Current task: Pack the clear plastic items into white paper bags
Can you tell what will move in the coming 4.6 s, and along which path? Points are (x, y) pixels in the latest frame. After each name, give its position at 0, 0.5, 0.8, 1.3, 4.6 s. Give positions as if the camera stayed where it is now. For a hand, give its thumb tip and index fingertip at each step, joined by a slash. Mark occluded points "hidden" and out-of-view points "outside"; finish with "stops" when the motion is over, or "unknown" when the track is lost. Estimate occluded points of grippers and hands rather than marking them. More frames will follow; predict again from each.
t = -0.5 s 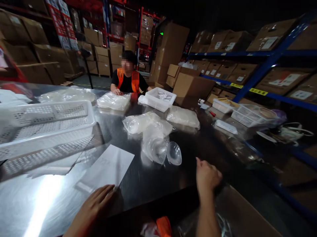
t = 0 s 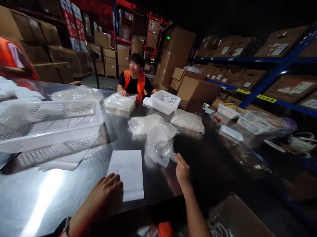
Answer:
clear plastic cup-shaped pad: (161, 151) (162, 149) (167, 167) (131, 208) hidden
left hand: (115, 189)/(123, 184) (117, 191)/(120, 189) (116, 191)/(119, 190) (115, 186)/(125, 180) (127, 168)/(132, 161)
right hand: (177, 161)/(168, 155) (168, 161)/(160, 155) (162, 171)/(158, 164) outside/(127, 223) (196, 204)/(191, 195)

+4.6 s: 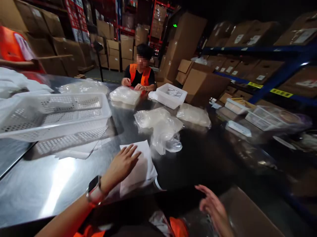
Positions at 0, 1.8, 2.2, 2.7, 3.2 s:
left hand: (136, 160)/(140, 155) (124, 162)/(140, 156) (123, 181)/(136, 176) (118, 172)/(118, 186) (118, 172)/(120, 182)
right hand: (203, 197)/(198, 188) (192, 186)/(189, 179) (154, 171)/(149, 174) (155, 167)/(151, 170) (151, 167)/(151, 172)

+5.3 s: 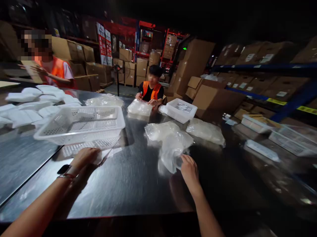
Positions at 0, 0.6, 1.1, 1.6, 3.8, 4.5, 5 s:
white paper bag: hidden (125, 176) (128, 176) (125, 168) (128, 160) (127, 160) (129, 166)
clear plastic cup-shaped pad: (171, 158) (168, 156) (162, 153) hidden hidden hidden hidden
right hand: (183, 161)/(177, 156) (178, 162)/(169, 161) (164, 160)/(161, 157) unknown

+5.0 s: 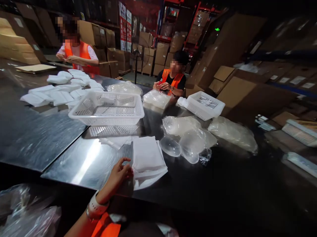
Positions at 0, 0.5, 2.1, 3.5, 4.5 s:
white paper bag: (147, 156) (148, 158) (149, 154) (148, 163) (151, 154)
left hand: (133, 164)/(130, 161) (131, 165)/(149, 164) (139, 171)/(146, 165) (157, 159)/(163, 151) unknown

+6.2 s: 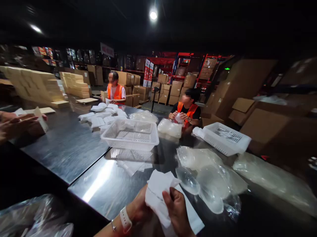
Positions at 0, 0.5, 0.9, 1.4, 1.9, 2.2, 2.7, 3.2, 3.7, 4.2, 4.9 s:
white paper bag: (160, 192) (139, 185) hidden hidden hidden hidden hidden hidden hidden hidden hidden
white paper bag: (189, 211) (170, 195) (171, 209) (169, 201) (164, 200) (161, 199) (160, 197) (154, 186) (143, 178) (152, 182) (138, 184)
white paper bag: hidden hidden hidden hidden hidden hidden hidden (170, 203) (171, 174) stops
clear plastic cup-shaped pad: (188, 180) (188, 180) (186, 179) (210, 183) (214, 184) (217, 194) (202, 221) (188, 192) (182, 186) (165, 214) (178, 195)
left hand: (160, 183)/(164, 187) (137, 164)/(147, 176) (147, 164)/(150, 163) (176, 235)/outside unknown
right hand: (162, 189)/(163, 201) (164, 196)/(169, 206) (184, 191)/(183, 185) (199, 188)/(194, 181) (212, 193)/(205, 187) (212, 196)/(211, 192) (215, 227)/(204, 219) (194, 188)/(190, 189) (175, 181)/(179, 181) outside/(168, 221) (173, 201)/(169, 202)

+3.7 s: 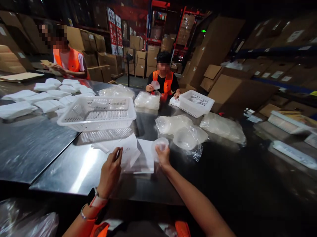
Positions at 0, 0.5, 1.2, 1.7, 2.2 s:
white paper bag: (125, 151) (135, 152) (121, 158) (127, 158) (118, 156)
clear plastic cup-shaped pad: (160, 149) (144, 176) (156, 158) (155, 159) (143, 163)
left hand: (115, 161)/(123, 149) (135, 171)/(145, 165) (133, 177)/(142, 156) (139, 174)/(146, 157) (137, 151)/(139, 151)
right hand: (156, 146)/(159, 145) (148, 189)/(150, 176) (153, 162)/(151, 164) (147, 168)/(146, 166) (142, 169)/(144, 172)

